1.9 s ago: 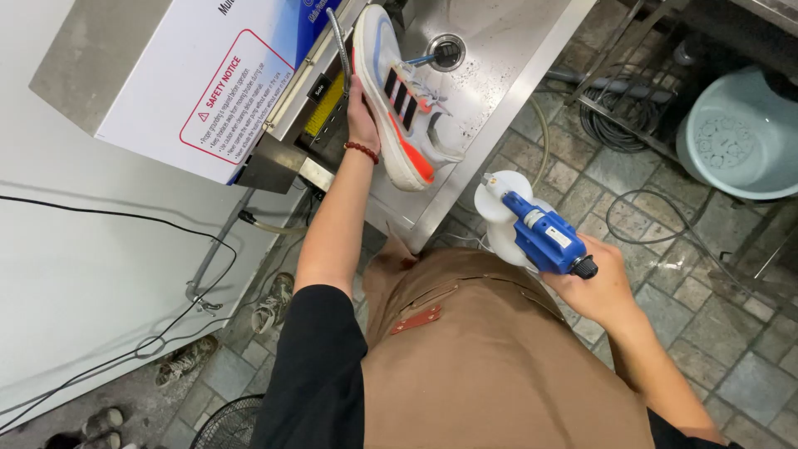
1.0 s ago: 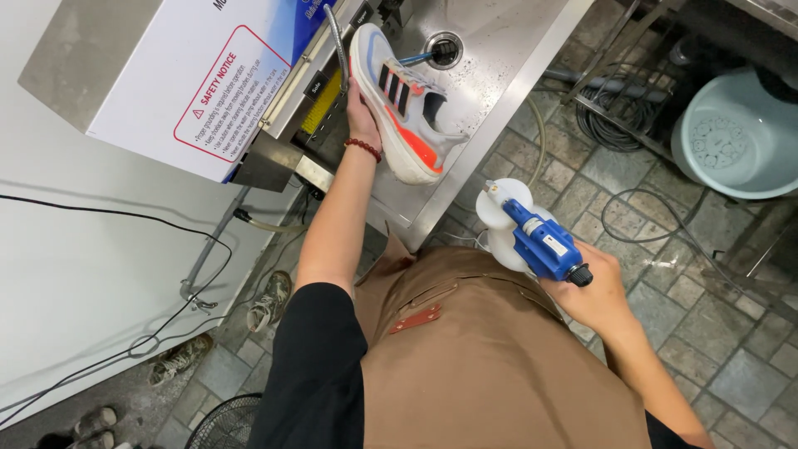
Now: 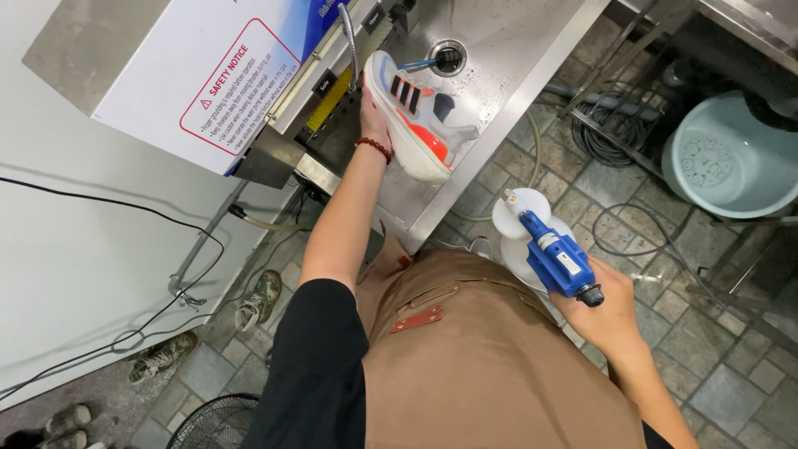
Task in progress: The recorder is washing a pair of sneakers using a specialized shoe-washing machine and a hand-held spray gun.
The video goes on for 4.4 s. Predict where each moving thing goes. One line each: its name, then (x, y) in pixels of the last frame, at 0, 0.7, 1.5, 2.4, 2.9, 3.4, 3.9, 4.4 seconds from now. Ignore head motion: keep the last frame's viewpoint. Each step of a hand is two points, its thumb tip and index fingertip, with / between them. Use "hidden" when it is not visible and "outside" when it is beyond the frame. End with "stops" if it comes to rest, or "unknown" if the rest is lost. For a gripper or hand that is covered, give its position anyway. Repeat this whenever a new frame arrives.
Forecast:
white sneaker with black stripes and orange heel: (414, 116) (414, 124) (413, 129) (411, 136) (406, 123) (416, 104) (411, 91) (400, 87)
blue spray gun with white bottle: (549, 251) (547, 266) (550, 266) (556, 256) (567, 262) (546, 254) (526, 231) (517, 228)
left hand: (364, 88)/(387, 79) (367, 104)/(391, 98) (370, 108)/(394, 108) (372, 112)/(395, 109) (354, 105)/(375, 96) (372, 90)/(382, 86) (376, 79)/(369, 59) (363, 80)/(361, 49)
right hand: (556, 292)/(560, 265) (553, 302)/(558, 267) (565, 304)/(564, 267) (560, 292)/(565, 257) (569, 299)/(574, 270) (550, 294)/(557, 272) (532, 271)/(536, 244) (527, 268)/(530, 242)

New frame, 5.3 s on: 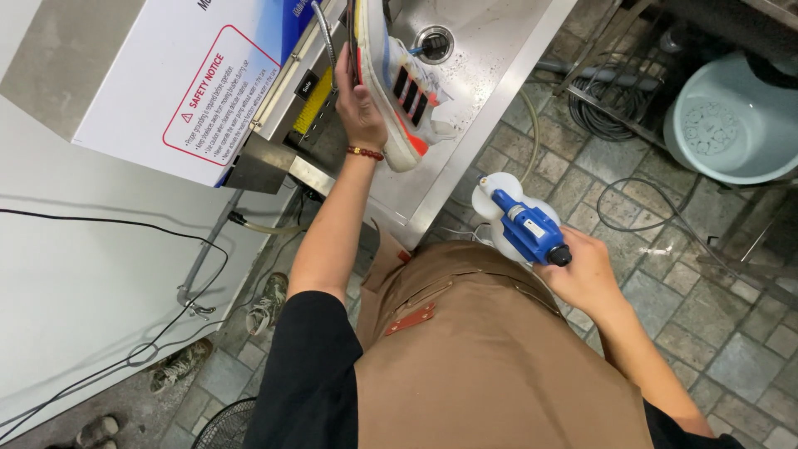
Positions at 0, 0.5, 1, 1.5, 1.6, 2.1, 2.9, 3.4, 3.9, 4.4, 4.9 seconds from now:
white sneaker with black stripes and orange heel: (397, 87) (396, 90) (393, 93) (391, 92) (388, 94) (387, 97) (392, 100) (401, 111) (400, 122) stops
blue spray gun with white bottle: (522, 226) (523, 224) (531, 217) (529, 226) (528, 226) (531, 231) (530, 228) (508, 204) (534, 190) (527, 198) (531, 199)
left hand: (358, 91)/(345, 43) (356, 99)/(343, 49) (350, 108)/(339, 49) (353, 118)/(333, 61) (351, 121)/(329, 66) (349, 123)/(332, 72) (346, 121)/(343, 75) (360, 95)/(370, 61) (357, 100)/(387, 101) (345, 92)/(388, 80) (348, 92)/(385, 78)
right hand: (539, 263)/(539, 234) (538, 262)/(539, 232) (546, 254)/(550, 238) (540, 265)/(541, 236) (541, 268)/(541, 240) (538, 270)/(541, 236) (530, 265)/(537, 234) (513, 239)/(523, 211) (531, 231)/(541, 210) (526, 235)/(532, 204) (532, 235)/(541, 202)

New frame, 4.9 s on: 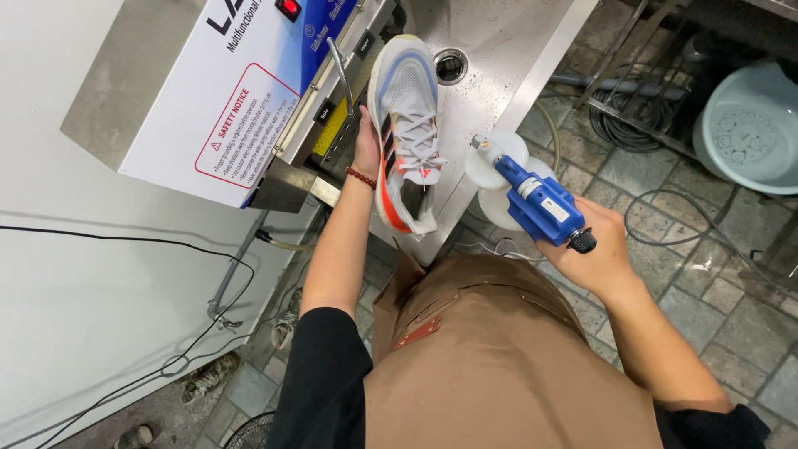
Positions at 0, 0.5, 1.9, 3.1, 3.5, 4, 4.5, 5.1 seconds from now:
blue spray gun with white bottle: (534, 200) (530, 196) (521, 209) (531, 198) (530, 217) (542, 212) (548, 207) (532, 227)
left hand: (361, 106)/(396, 92) (366, 106)/(401, 93) (373, 104)/(402, 100) (373, 115)/(404, 116) (370, 114)/(403, 107) (371, 117)/(407, 111) (363, 117)/(418, 115) (363, 114)/(419, 113)
right hand: (536, 235)/(543, 202) (534, 232)/(540, 201) (543, 250)/(546, 216) (543, 239)/(545, 205) (543, 255)/(545, 222) (551, 251)/(550, 220) (551, 246)/(555, 221) (548, 269)/(548, 243)

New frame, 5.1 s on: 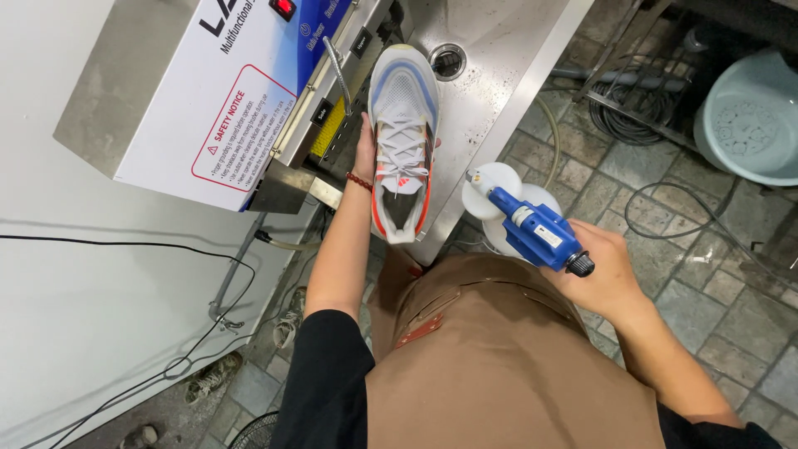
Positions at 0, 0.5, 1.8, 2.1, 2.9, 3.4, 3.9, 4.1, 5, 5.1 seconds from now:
white sneaker with black stripes and orange heel: (401, 143) (406, 149) (417, 175) (415, 216) (400, 197) (396, 192) (394, 193) (395, 193) (400, 198) (404, 198)
blue spray gun with white bottle: (531, 224) (525, 222) (556, 224) (544, 235) (558, 256) (529, 252) (524, 242) (514, 239) (514, 234) (516, 231)
left hand: (360, 110)/(417, 108) (367, 115)/(404, 109) (433, 212)/(361, 174) (433, 248)/(369, 225) (424, 228)/(369, 220) (418, 218)/(365, 211) (419, 221)/(364, 214) (420, 222)/(367, 214) (424, 228)/(375, 217) (428, 232)/(383, 218)
right hand: (547, 267)/(548, 241) (537, 259)/(536, 227) (570, 260)/(569, 239) (568, 260)/(556, 235) (589, 287)/(578, 258) (553, 280)/(544, 250) (537, 274)/(537, 245) (530, 271)/(530, 243) (550, 257)/(535, 230) (551, 254)/(536, 226)

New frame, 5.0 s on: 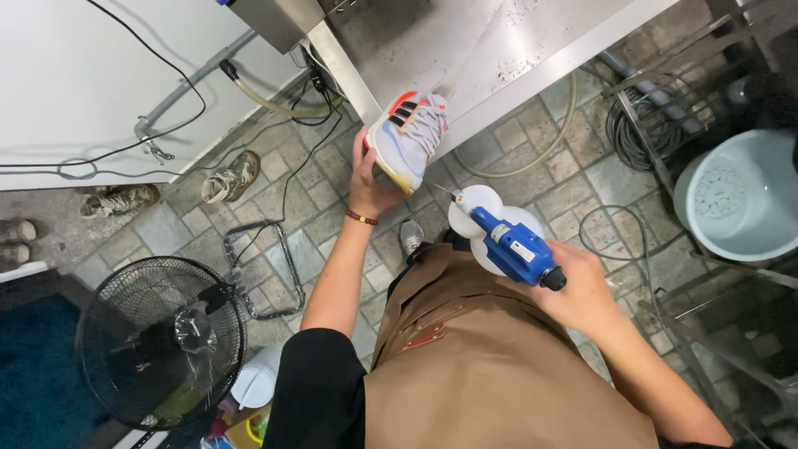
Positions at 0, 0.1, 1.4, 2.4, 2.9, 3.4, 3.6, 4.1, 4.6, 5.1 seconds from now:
white sneaker with black stripes and orange heel: (408, 138) (412, 140) (420, 126) (406, 124) (409, 116) (396, 103) (393, 100) (398, 100) (394, 99) (392, 98)
blue spray gun with white bottle: (509, 243) (511, 241) (549, 233) (520, 194) (513, 253) (518, 268) (512, 264) (500, 259) (515, 234) (510, 231)
left hand: (414, 179)/(374, 148) (415, 186)/(383, 154) (398, 176)/(427, 160) (396, 173)/(403, 157) (416, 172)/(358, 132) (404, 159)/(339, 104) (404, 156)/(335, 99) (400, 154)/(319, 104) (385, 146)/(319, 104) (374, 143)/(314, 105)
right hand: (530, 282)/(531, 250) (531, 280)/(533, 246) (568, 271)/(568, 238) (531, 239)/(538, 214) (521, 291)/(524, 262) (524, 307)/(532, 269) (519, 304)/(528, 265) (508, 297)/(515, 264) (518, 273)/(528, 244) (509, 269)/(521, 242)

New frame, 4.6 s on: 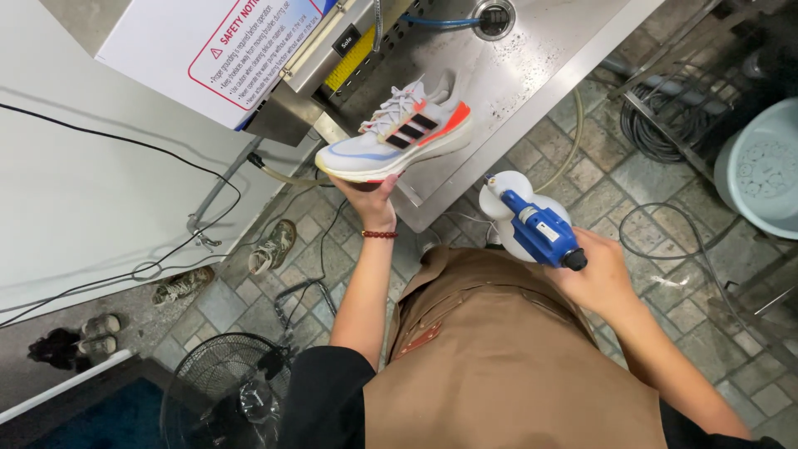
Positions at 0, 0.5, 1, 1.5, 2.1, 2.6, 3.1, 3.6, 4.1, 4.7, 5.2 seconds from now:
white sneaker with black stripes and orange heel: (395, 135) (394, 135) (398, 141) (403, 155) (429, 195) (428, 186) (423, 190) (417, 187) (417, 191) (420, 194) (383, 318)
blue spray gun with white bottle: (535, 227) (529, 225) (530, 210) (544, 213) (502, 211) (488, 230) (498, 238) (515, 235) (530, 226) (541, 215) (532, 204)
left hand: (396, 176)/(333, 155) (386, 177)/(330, 157) (388, 184)/(333, 157) (413, 200)/(340, 163) (448, 229)/(398, 215) (424, 243)/(415, 209) (425, 158)/(421, 165) (436, 189)/(425, 167) (421, 183)/(411, 173) (404, 179)/(390, 172) outside
right hand: (549, 264)/(551, 234) (537, 262)/(543, 233) (544, 251)/(546, 216) (554, 253)/(560, 232) (512, 245)/(512, 224) (510, 261)/(508, 243) (508, 273)/(513, 257) (520, 273)/(527, 258) (533, 268)/(543, 252) (545, 256)/(552, 245) (543, 247)/(549, 234)

